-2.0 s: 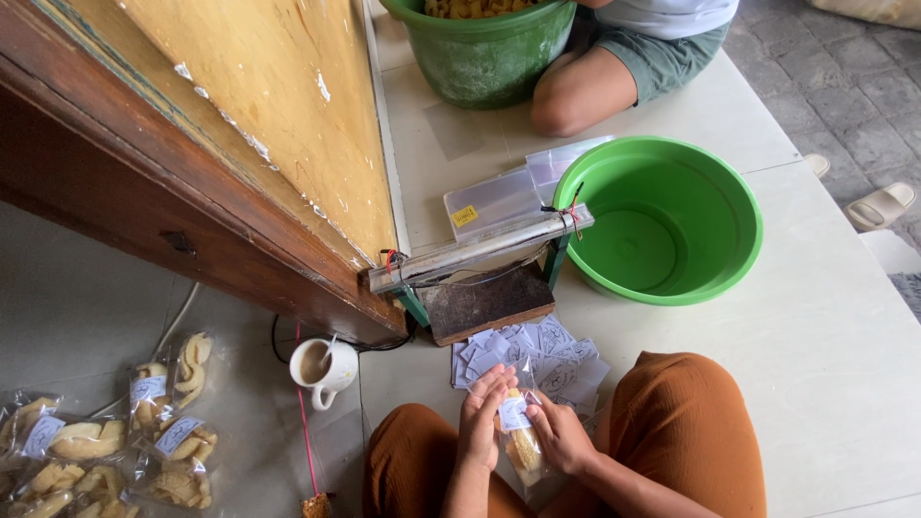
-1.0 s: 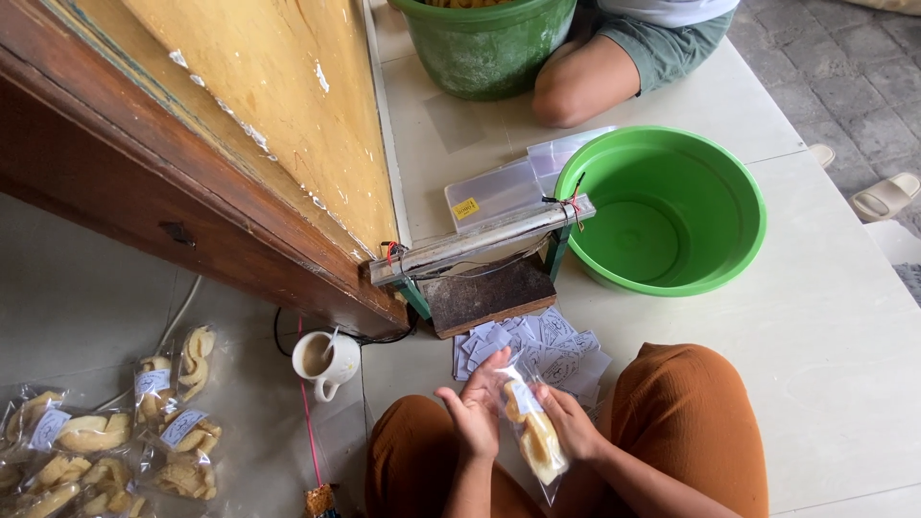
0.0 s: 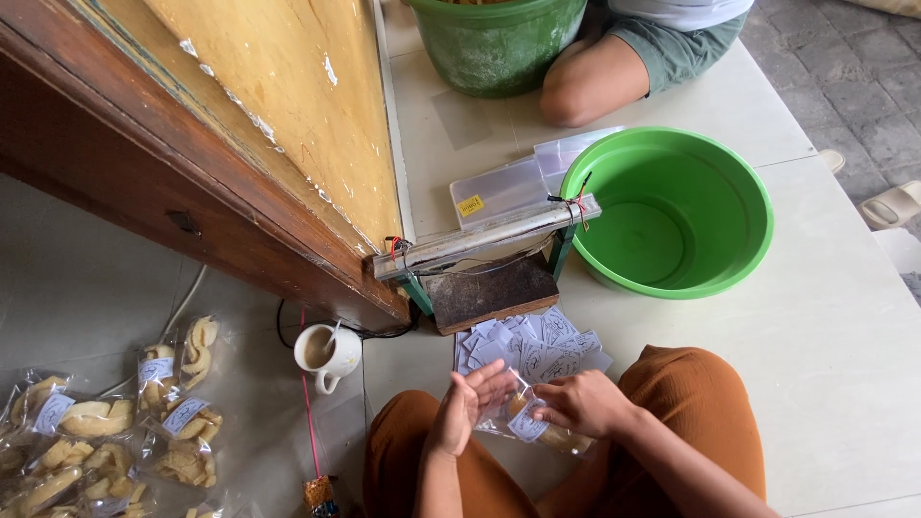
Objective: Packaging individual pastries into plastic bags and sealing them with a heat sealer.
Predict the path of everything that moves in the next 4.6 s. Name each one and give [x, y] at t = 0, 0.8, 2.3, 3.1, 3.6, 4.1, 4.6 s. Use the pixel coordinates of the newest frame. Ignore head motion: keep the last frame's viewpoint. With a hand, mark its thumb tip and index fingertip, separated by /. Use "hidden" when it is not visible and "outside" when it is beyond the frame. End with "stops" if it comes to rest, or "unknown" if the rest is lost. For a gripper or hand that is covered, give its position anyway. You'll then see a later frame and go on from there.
labeled clear bag of pastries: [540, 423] [502, 393] [500, 373] [507, 373] [507, 379] [508, 385] [510, 372]
left hand: [458, 378]/[501, 361] [471, 374]/[484, 367] [437, 375]/[455, 376] [441, 375]/[459, 377] [441, 381]/[457, 382] [443, 381]/[461, 383] [445, 370]/[462, 372]
right hand: [530, 418]/[545, 404] [515, 401]/[511, 366] [593, 353]/[604, 353] [677, 356]/[668, 357] [706, 345]/[700, 346] [709, 364]/[720, 383] [707, 359]/[701, 341]

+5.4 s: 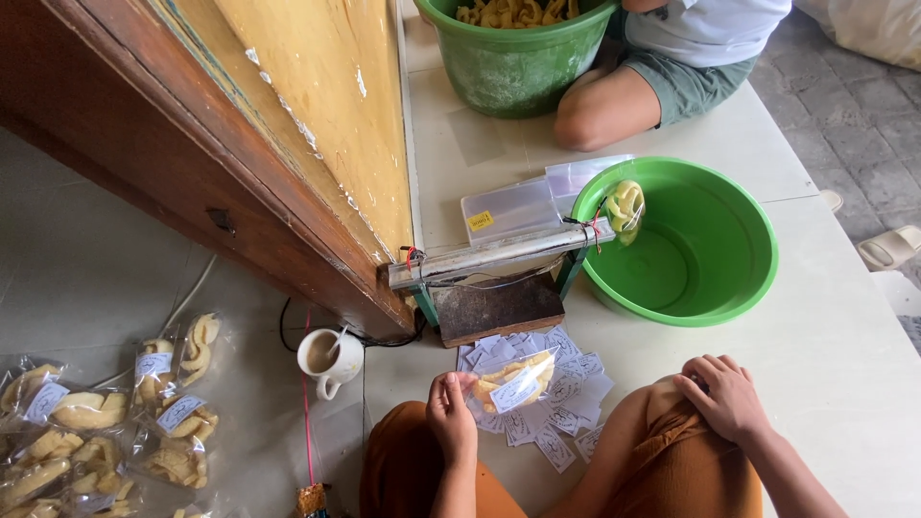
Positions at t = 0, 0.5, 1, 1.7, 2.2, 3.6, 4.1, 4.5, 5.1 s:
labeled clear bag of pastries: [512, 383] [513, 383] [513, 387] [515, 383] [515, 383] [518, 386] [519, 410] [517, 394] [543, 394]
left hand: [449, 377]/[465, 380] [447, 378]/[465, 382] [446, 380]/[465, 384] [448, 379]/[466, 383] [450, 378]/[467, 381] [458, 377]/[474, 382] [491, 396]/[501, 399] [446, 380]/[462, 384] [516, 398]/[515, 377]
right hand: [677, 378]/[685, 385] [681, 374]/[687, 386] [686, 371]/[689, 391] [685, 369]/[686, 389] [688, 367]/[691, 386] [672, 374]/[684, 393] [522, 408]/[518, 393] [584, 376]/[573, 348] [592, 358]/[574, 360]

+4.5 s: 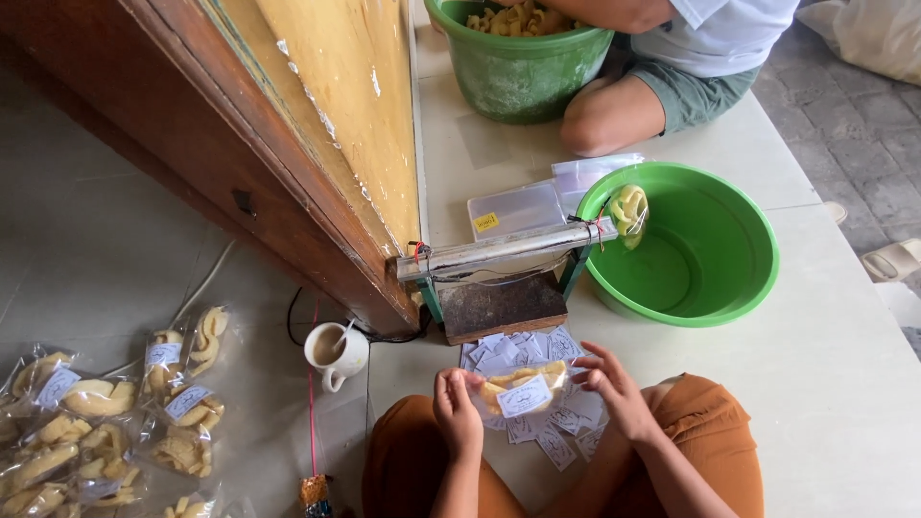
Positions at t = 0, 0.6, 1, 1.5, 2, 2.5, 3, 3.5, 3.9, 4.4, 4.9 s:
labeled clear bag of pastries: [522, 391] [548, 393] [536, 399] [542, 384] [539, 402] [545, 392] [545, 385] [527, 375] [503, 371] [532, 385] [544, 380]
left hand: [453, 375]/[468, 380] [522, 396]/[520, 376] [523, 398]/[524, 375] [511, 391]/[510, 362] [484, 371]/[512, 377] [501, 373]/[504, 375] [517, 386]/[520, 390] [491, 379]/[496, 381] [454, 378]/[459, 377] [474, 374]/[474, 375] [512, 388]/[497, 356]
right hand: [589, 374]/[578, 348] [597, 358]/[579, 360] [565, 392]/[561, 356] [587, 360]/[592, 330] [589, 363]/[573, 376] [602, 358]/[579, 351] [572, 378]/[575, 356] [591, 364]/[589, 354] [608, 348]/[600, 337] [583, 367]/[559, 364] [587, 357]/[579, 374]

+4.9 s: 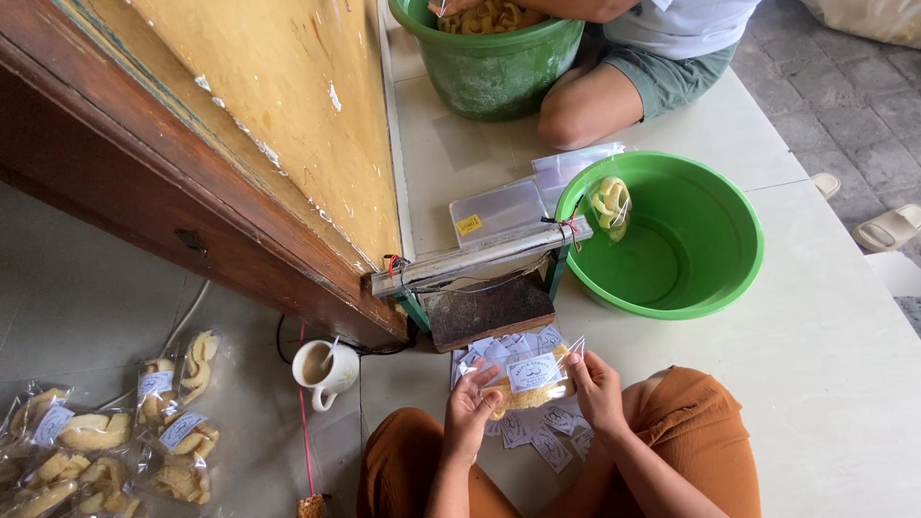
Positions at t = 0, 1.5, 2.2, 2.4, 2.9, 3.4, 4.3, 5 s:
clear bag of curled pastries: [610, 206] [610, 206] [610, 206] [600, 204] [656, 243] [493, 415] [498, 411] [539, 444]
right hand: [572, 355]/[567, 373] [586, 345]/[578, 337] [608, 235]/[609, 226] [604, 212]/[586, 174] [670, 266]/[675, 275] [534, 340]/[535, 329] [549, 373]/[531, 358] [527, 390]/[524, 387]

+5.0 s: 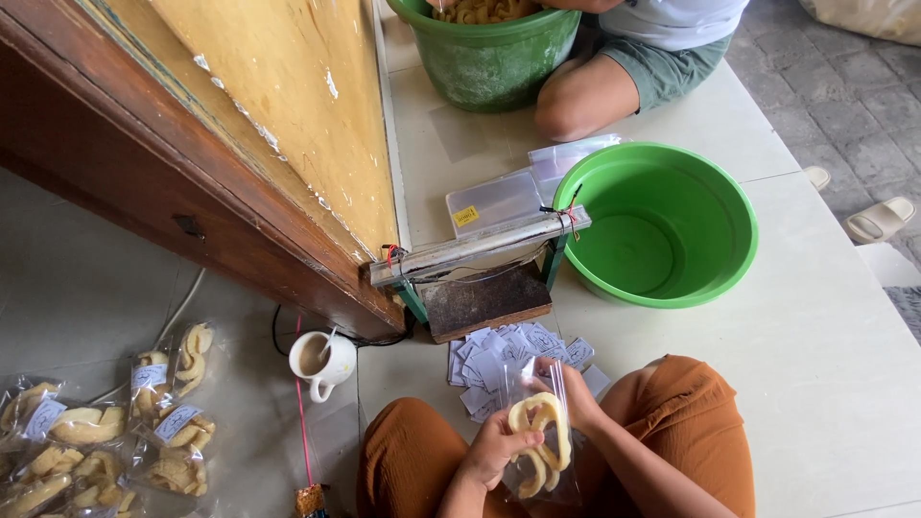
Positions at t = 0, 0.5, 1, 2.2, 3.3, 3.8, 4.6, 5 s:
clear bag of curled pastries: [537, 436] [515, 414] [519, 416] [527, 418] [533, 429] [541, 425] [507, 363] [501, 370]
white paper label: [541, 377] [522, 371] [522, 363] [539, 346] [552, 341] [559, 358] [523, 307] [519, 333]
left hand: [543, 435]/[541, 421] [524, 413]/[520, 400] [524, 415]/[521, 401] [542, 439]/[509, 379] [551, 456]/[520, 383] [552, 452]/[525, 381] [514, 388]/[478, 332] [508, 394]/[481, 338]
right hand: [525, 382]/[522, 380] [531, 380]/[524, 362] [533, 380]/[534, 389] [553, 352]/[547, 340] [566, 344]/[559, 335] [576, 360]/[565, 351] [542, 305]/[536, 294] [523, 327]/[525, 329]

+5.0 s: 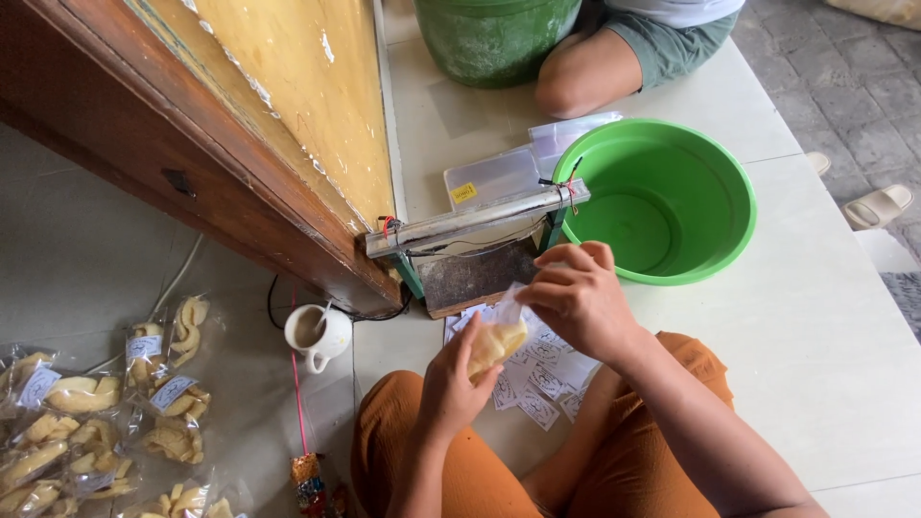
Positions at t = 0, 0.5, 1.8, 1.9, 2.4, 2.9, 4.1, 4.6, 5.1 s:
clear bag of curled pastries: [494, 342] [523, 384] [514, 379] [514, 363] [526, 374] [511, 357] [494, 289] stops
left hand: [500, 368]/[474, 311] [515, 401]/[505, 348] [451, 374]/[462, 377] [457, 371]/[465, 372] [480, 384]/[499, 372] [486, 370]/[485, 368] [441, 262]/[444, 262] [443, 254]/[445, 253] [442, 252]/[444, 251]
right hand: [516, 299]/[518, 301] [533, 361]/[517, 363] [559, 342]/[559, 347] [560, 345]/[562, 350] [570, 344]/[547, 354] [540, 347]/[540, 351] [518, 238]/[520, 242] [520, 231]/[522, 235] [519, 231]/[521, 234]

